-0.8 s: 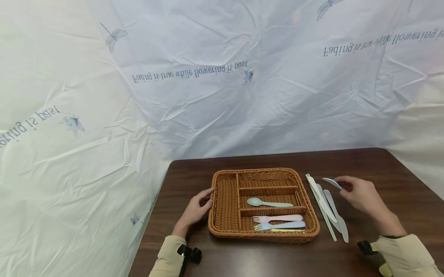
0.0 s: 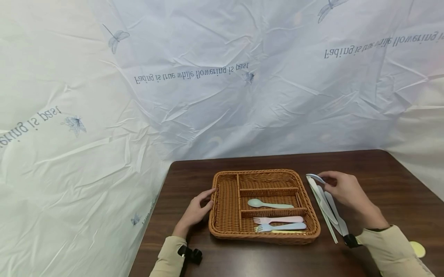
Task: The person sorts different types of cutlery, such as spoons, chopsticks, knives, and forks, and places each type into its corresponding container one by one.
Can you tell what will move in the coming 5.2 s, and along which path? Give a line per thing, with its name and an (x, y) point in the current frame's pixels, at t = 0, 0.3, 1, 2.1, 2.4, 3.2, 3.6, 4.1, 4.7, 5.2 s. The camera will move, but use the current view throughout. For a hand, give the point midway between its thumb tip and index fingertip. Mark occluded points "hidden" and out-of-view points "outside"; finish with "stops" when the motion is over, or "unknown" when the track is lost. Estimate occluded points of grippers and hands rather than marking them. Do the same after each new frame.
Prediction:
light blue plastic spoon: (321, 181) (316, 179) (302, 177) (285, 178) (280, 180) (271, 184) (267, 203) stops
right hand: (326, 182) (321, 180) (307, 178) (290, 179) (284, 181) (275, 186) (273, 186) (275, 186) (286, 183) (297, 181)

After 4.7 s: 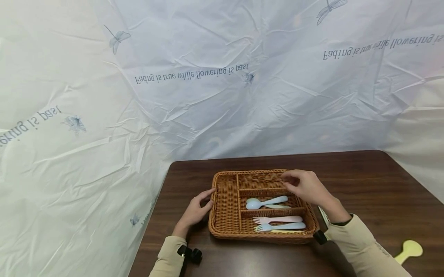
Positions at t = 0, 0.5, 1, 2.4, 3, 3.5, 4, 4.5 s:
right hand: (286, 183) (297, 181) (312, 180) (343, 183) (358, 187) (371, 192) (381, 197) (388, 201)

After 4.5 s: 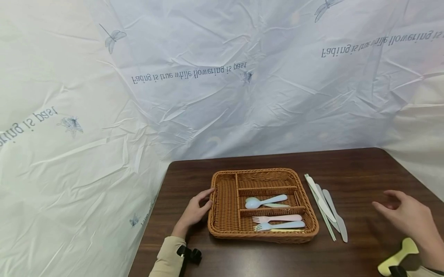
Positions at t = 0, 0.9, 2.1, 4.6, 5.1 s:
right hand: (388, 199) (395, 208) (391, 221) unknown

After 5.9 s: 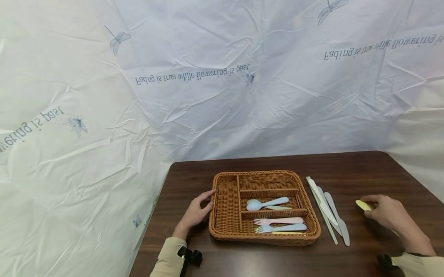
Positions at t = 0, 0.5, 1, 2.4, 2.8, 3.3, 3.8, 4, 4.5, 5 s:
yellow plastic spoon: (368, 209) (353, 196) (340, 186) (304, 175) (296, 175) (284, 176) (276, 178) (273, 179) (270, 182) (266, 183)
right hand: (370, 208) (353, 195) (340, 186) (303, 175) (295, 174) (282, 175) (272, 179) (270, 179) (267, 182) (262, 184)

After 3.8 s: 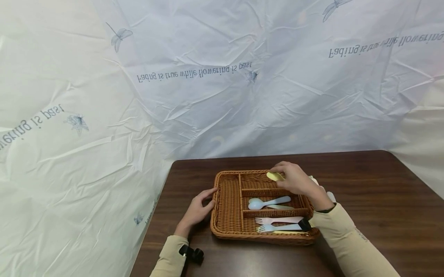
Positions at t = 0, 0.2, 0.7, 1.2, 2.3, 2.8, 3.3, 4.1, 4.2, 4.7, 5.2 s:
yellow plastic spoon: (278, 178) (275, 179) (272, 181) (268, 182) (262, 188) (262, 190) (269, 200) stops
right hand: (275, 178) (273, 179) (269, 181) (264, 183) (259, 189) (259, 191) (260, 189) (272, 180) (274, 179) (281, 177) (290, 177)

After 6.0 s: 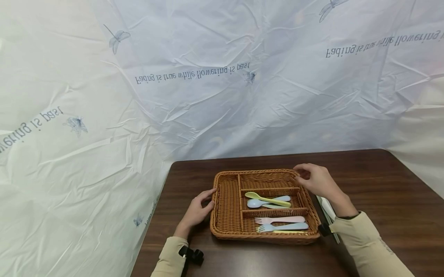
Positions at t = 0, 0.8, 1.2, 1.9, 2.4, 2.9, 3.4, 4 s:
right hand: (298, 175) (306, 175) (308, 176) (312, 178) (315, 180) (317, 183) (319, 187) (319, 188)

